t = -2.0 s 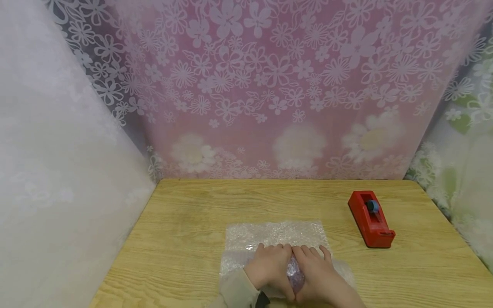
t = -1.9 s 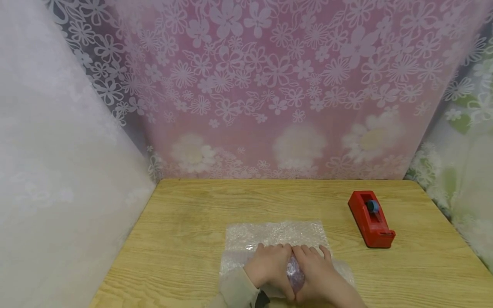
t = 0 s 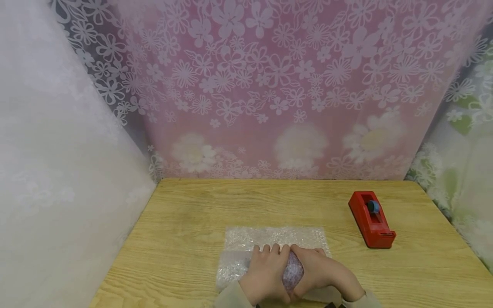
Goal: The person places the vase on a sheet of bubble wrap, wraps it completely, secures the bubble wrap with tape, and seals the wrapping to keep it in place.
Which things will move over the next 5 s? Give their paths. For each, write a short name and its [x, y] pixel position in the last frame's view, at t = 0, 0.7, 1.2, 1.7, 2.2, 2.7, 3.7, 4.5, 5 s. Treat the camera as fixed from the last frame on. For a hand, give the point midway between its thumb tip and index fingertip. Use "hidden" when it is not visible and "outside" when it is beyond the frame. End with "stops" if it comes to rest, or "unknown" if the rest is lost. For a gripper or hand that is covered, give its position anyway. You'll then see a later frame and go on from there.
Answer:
purple vase in bubble wrap: [279, 269] [278, 266] [277, 264] [279, 262] [281, 261] [280, 260] [280, 259] stops
left hand: [295, 274] [295, 271] [292, 273] [293, 269] [293, 266] stops
right hand: [292, 275] [291, 272] [290, 273] [290, 267] [293, 266] [293, 265] [292, 265] [293, 264] [294, 260]

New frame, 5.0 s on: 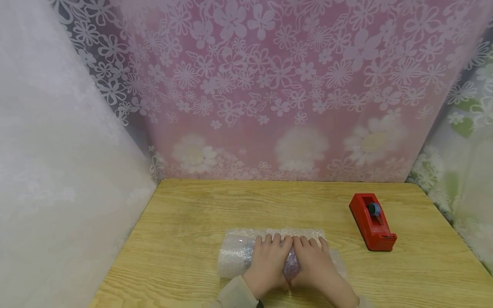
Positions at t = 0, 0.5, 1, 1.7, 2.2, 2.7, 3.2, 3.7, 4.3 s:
left hand: [295, 265] [295, 262] [293, 260] [292, 254] [294, 253] [295, 254] [296, 258] [297, 262] [298, 264]

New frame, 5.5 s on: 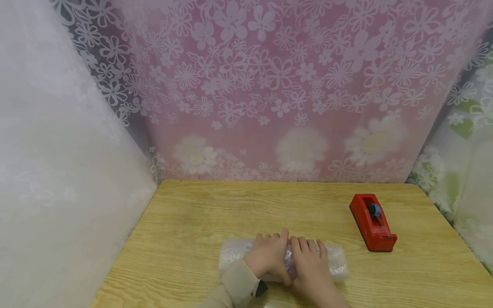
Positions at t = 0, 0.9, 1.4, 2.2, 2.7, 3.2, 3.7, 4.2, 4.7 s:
purple vase in bubble wrap: [283, 260] [284, 258] [284, 256] [283, 252] [282, 254] [283, 252] [283, 251] [283, 250] [282, 255]
left hand: [295, 260] [293, 259] [292, 255] [295, 253] [295, 257] [295, 254] [294, 248] [294, 247] [296, 256]

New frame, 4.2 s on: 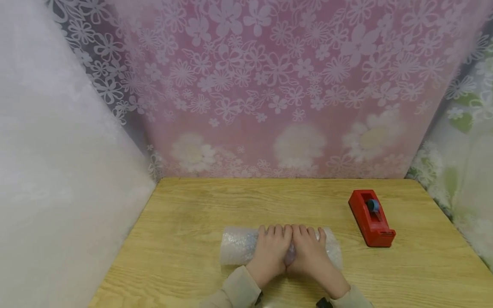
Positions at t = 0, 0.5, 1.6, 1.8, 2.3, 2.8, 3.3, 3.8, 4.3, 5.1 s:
left hand: [292, 244] [294, 253] [292, 257] [293, 255] [292, 254] [290, 252] [291, 255] [290, 255] [289, 250] [290, 258]
right hand: [290, 248] [292, 255] [293, 257] [293, 256] [292, 254] [291, 251] [292, 254] [291, 253] [294, 252] [295, 257]

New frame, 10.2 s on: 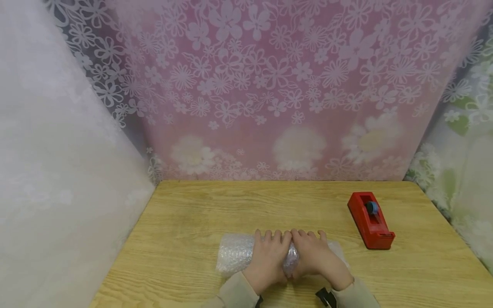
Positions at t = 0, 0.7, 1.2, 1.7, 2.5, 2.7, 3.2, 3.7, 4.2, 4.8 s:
purple vase in bubble wrap: [282, 256] [282, 253] [282, 254] [282, 252] [283, 251] [282, 251] [282, 248] stops
left hand: [293, 259] [293, 256] [294, 256] [294, 256] [294, 253] [295, 252] [299, 248] stops
right hand: [294, 257] [296, 256] [294, 253] [296, 253] [297, 251] [297, 250] [299, 242] [297, 239] [305, 242] [370, 218]

